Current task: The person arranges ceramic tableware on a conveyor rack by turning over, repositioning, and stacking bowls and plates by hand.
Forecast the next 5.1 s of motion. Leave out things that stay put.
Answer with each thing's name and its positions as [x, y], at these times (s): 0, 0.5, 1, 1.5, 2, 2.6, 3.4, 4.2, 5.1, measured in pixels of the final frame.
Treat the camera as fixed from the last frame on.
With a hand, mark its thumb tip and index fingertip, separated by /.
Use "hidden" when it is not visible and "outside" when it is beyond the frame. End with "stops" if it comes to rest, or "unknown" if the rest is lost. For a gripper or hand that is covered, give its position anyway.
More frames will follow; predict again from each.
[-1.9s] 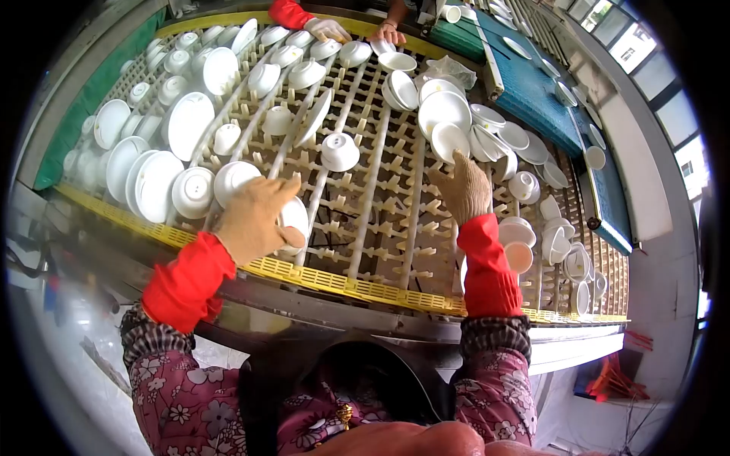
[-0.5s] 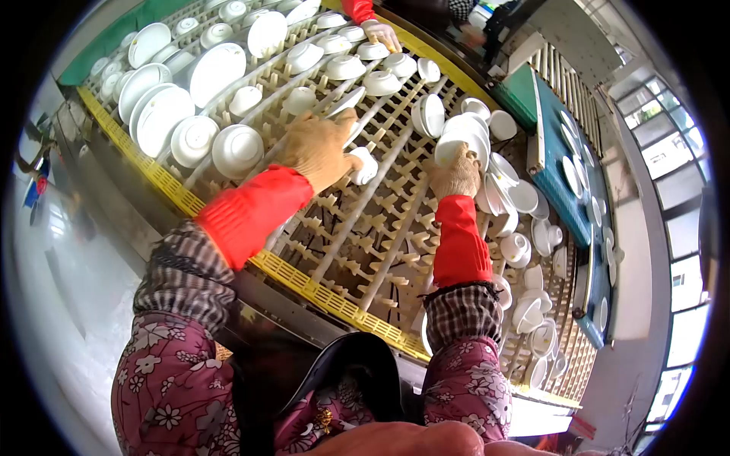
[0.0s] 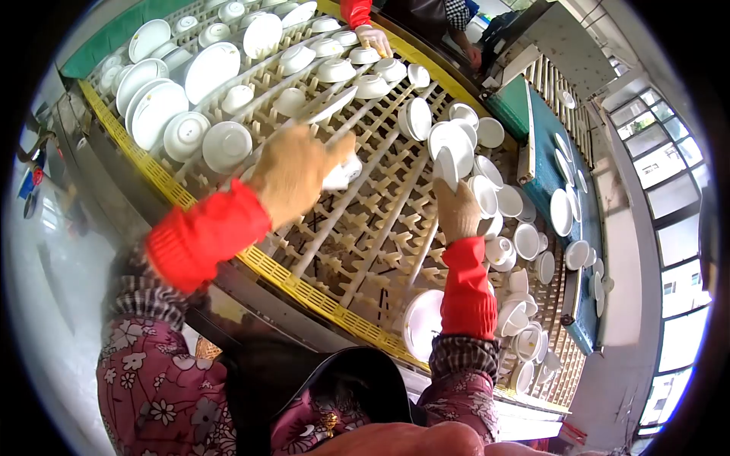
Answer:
small white cup: [342, 171] [286, 143] stops
white ceramic plate: [446, 169] [294, 114] stops
white ceramic bowl: hidden [316, 220] [306, 212] [261, 182] [220, 153] stops
white ceramic bowl: [484, 196] [484, 196] [462, 192] [346, 239] [337, 257] [276, 151] [229, 126] [240, 123] [275, 120]
white ceramic bowl: hidden [456, 194] [446, 192] [341, 227] [295, 273] [295, 273] [308, 251] [236, 172] [236, 172]
left hand: [323, 181]/[342, 140] [310, 243]/[311, 201] [307, 233]/[296, 201] [319, 233]/[327, 187] [317, 280]/[316, 263] [277, 139]/[273, 113] [295, 272]/[288, 259] [249, 140]/[243, 119] [323, 215]/[316, 188]
right hand: [435, 183]/[442, 180] [377, 136]/[374, 131] [439, 195]/[455, 199] [379, 208]/[381, 183] [418, 220]/[425, 219] [421, 269]/[436, 249] [368, 239]/[376, 214] [401, 302]/[426, 272] [421, 212]/[423, 197]

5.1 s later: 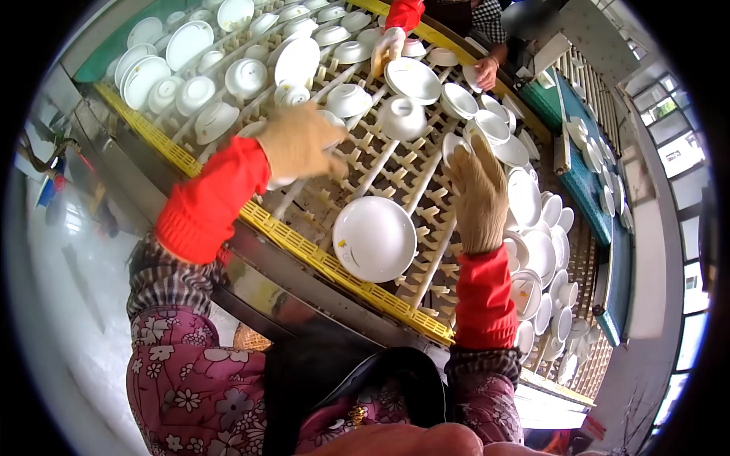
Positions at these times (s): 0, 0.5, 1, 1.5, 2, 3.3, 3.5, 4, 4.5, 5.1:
large white plate: [374, 238] [370, 234] [360, 185] [323, 123] hidden [308, 139] stops
white ceramic bowl: hidden [499, 254] [502, 250] [467, 312] [467, 312] [467, 312] [467, 312] [467, 312] [467, 312] [475, 300]
small white cup: hidden hidden hidden hidden [450, 311] [448, 304] [498, 305] [429, 219] stops
white ceramic bowl: hidden hidden hidden [459, 141] [422, 148] stops
left hand: [342, 171]/[332, 139] [374, 231]/[387, 184] [357, 160]/[350, 146] [322, 103]/[310, 72] [384, 72]/[352, 61] [417, 89]/[398, 79] [436, 94]/[415, 73] [479, 171]/[464, 124] [415, 121]/[423, 96] [437, 285]/[450, 257]
right hand: [464, 167]/[466, 148] [501, 245]/[518, 231] [504, 241]/[513, 232] [477, 167]/[488, 118] [447, 301]/[464, 259] [466, 304]/[446, 294] [510, 284]/[500, 259] [520, 280]/[537, 254] [526, 276]/[540, 256] [551, 235]/[571, 216]

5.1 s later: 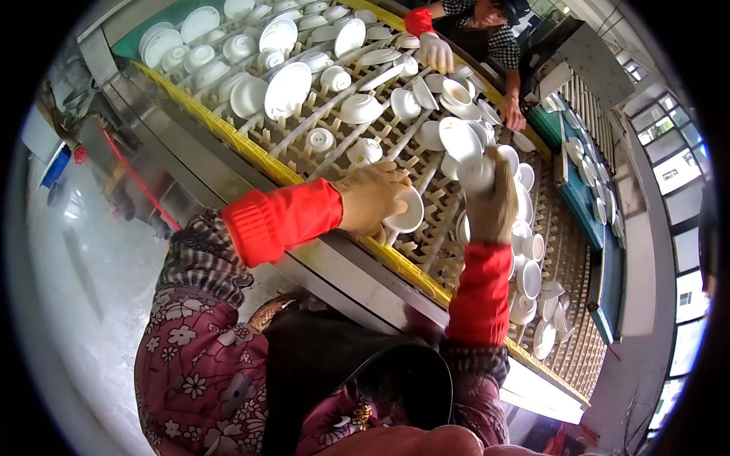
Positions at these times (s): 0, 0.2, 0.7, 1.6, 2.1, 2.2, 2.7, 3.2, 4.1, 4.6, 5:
white ceramic bowl: [401, 210] [399, 197] [345, 182] [341, 188] stops
pinkish ceramic bowl: hidden hidden [479, 224] [402, 190] stops
white ceramic bowl: hidden hidden hidden [463, 226] [466, 226] [467, 227] [471, 231] [431, 225] stops
stained white plate: [460, 139] [460, 139] [460, 139] [460, 139] [460, 139] [460, 139] [460, 139] [472, 153] [426, 141] [333, 119] [428, 131]
large white plate: [483, 193] [483, 193] [483, 193] [483, 193] [483, 193] [483, 193] [483, 193] [483, 193] [490, 191] [499, 235] [480, 238]
left hand: [380, 228]/[392, 205] [389, 220]/[385, 199] [365, 155]/[357, 138] [401, 103]/[404, 99] [390, 119]/[405, 84] [386, 120]/[410, 89] [399, 120]/[400, 93] [428, 159]/[442, 135] [398, 152]/[389, 142] [315, 125]/[313, 120] [414, 140]/[410, 133]
right hand: [476, 173]/[488, 153] [448, 151]/[453, 145] [458, 225]/[471, 217] [452, 238]/[472, 217] [445, 241]/[459, 226] [448, 239]/[460, 226] [460, 242]/[465, 238] [462, 229]/[481, 209] [477, 212]/[482, 208] [510, 253]/[513, 238] [495, 257]/[498, 244]

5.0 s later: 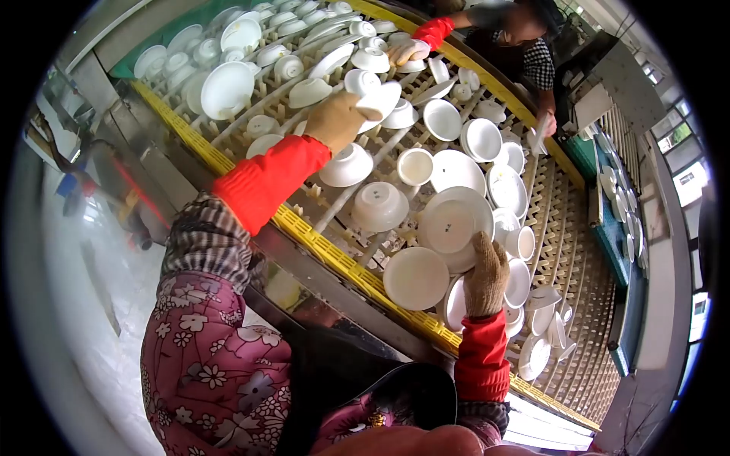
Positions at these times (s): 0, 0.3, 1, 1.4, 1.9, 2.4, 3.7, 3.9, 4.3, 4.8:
stained white plate: [376, 105] [376, 109] [373, 121] stops
large white plate: [454, 228] [460, 232] [470, 144] [448, 152] stops
white ceramic plate: [456, 173] [456, 173] [456, 173] [456, 173] [455, 169] [461, 174] [494, 194] stops
pinkish ceramic bowl: [415, 278] [415, 278] [415, 278] [415, 278] [415, 278] [415, 278] [429, 197] [424, 193] stops
white ceramic bowl: [455, 303] [455, 303] [455, 303] [455, 303] [455, 303] [455, 303] [455, 303] [467, 302] [442, 276] [454, 268]
white ceramic bowl: hidden hidden hidden hidden [512, 284] [504, 294] [504, 311] stops
white ceramic plate: hidden hidden hidden [495, 228] [495, 228] [495, 228] [525, 232] [534, 247] [509, 234] [509, 234]
left hand: [366, 118]/[365, 114] [402, 172]/[410, 140] [422, 198]/[426, 188] [422, 219]/[412, 200] [434, 183]/[443, 167] [446, 191]/[428, 178] [423, 204]/[413, 183] [453, 318]/[449, 276] [444, 264]/[446, 253] [464, 225]/[474, 198]
right hand: [472, 251]/[473, 233] [476, 256]/[477, 235] [483, 165]/[490, 147] [475, 234]/[492, 221] [471, 249]/[483, 244] [477, 305]/[491, 286] [515, 248]/[520, 250] [542, 247]/[541, 242] [527, 280]/[547, 259] [528, 287]/[534, 275]

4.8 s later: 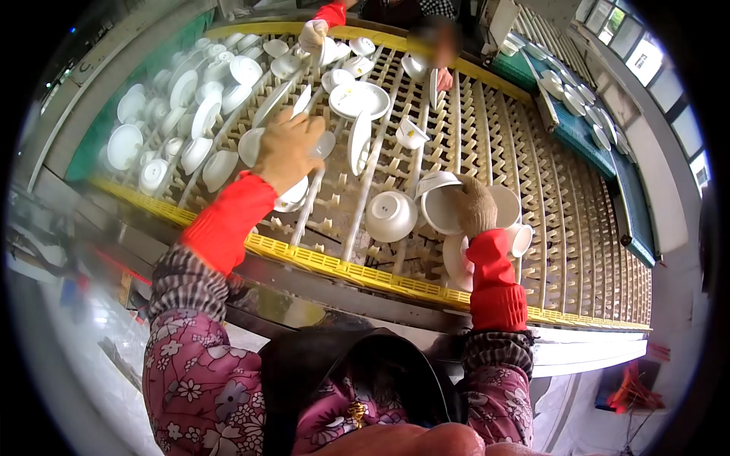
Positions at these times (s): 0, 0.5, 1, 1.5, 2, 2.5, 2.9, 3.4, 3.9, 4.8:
white ceramic plate: [358, 100] [361, 92] [341, 105] [346, 106] [344, 110] [344, 110] [344, 110] hidden hidden hidden
white ceramic bowl: [438, 182] [436, 185] [436, 181] [465, 138] [454, 179] stops
white ceramic bowl: [443, 209] [443, 209] [443, 209] [443, 209] [443, 209] [443, 209] [446, 205] [345, 209] [335, 210] [335, 210]
white ceramic bowl: [502, 206] [502, 206] [502, 206] [502, 206] [503, 207] [516, 185] [488, 170] stops
white plate with printed base: [459, 260] [459, 260] [459, 260] [459, 260] [459, 260] [459, 260] [459, 260] [459, 260] [465, 247] [449, 245]
clear plastic wrap: hidden hidden hidden [477, 252] [477, 252] [477, 252] [477, 252] [477, 252] [474, 249] [459, 252]
left hand: [321, 155]/[315, 127] [353, 103]/[344, 100] [353, 88]/[326, 95] [348, 93]/[324, 86] [423, 152]/[420, 129] [403, 150]/[405, 142] [433, 233]/[429, 212] [357, 180]/[338, 174] [405, 218]/[397, 183] [470, 261]/[469, 223]
right hand: [447, 191]/[453, 178] [449, 189]/[451, 182] [453, 186]/[455, 172] [488, 146]/[489, 120] [473, 225]/[486, 203] [524, 182]/[524, 165] [505, 226]/[516, 204] [511, 240]/[518, 220] [493, 218]/[492, 197] [463, 243]/[466, 213]

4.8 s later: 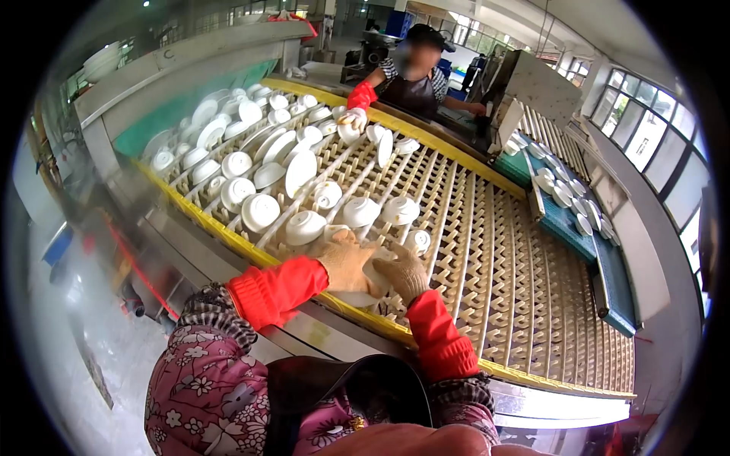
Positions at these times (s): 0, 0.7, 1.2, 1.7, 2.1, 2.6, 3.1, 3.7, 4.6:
white plate with printed base: [363, 279] [372, 258] [393, 267] [420, 271] [378, 259] [386, 286] [438, 279] [381, 228] [362, 233]
clear plastic wrap: [365, 279] [378, 253] [401, 257] [426, 269] [383, 263] [401, 281] [449, 270] [468, 262] [568, 443]
left hand: [372, 286]/[375, 252] [352, 233]/[367, 218] [391, 251]/[394, 229] [425, 279]/[437, 245] [358, 235]/[350, 224] [385, 264]/[386, 266] [443, 299]/[439, 254] [372, 225]/[367, 222] [412, 288]/[423, 259]
right hand: [369, 271]/[380, 249] [397, 264]/[421, 231] [401, 266]/[425, 231] [400, 269]/[400, 257] [404, 290]/[395, 293] [397, 312]/[387, 297] [415, 298]/[419, 278] [464, 283]/[461, 281] [562, 452]/[565, 449]

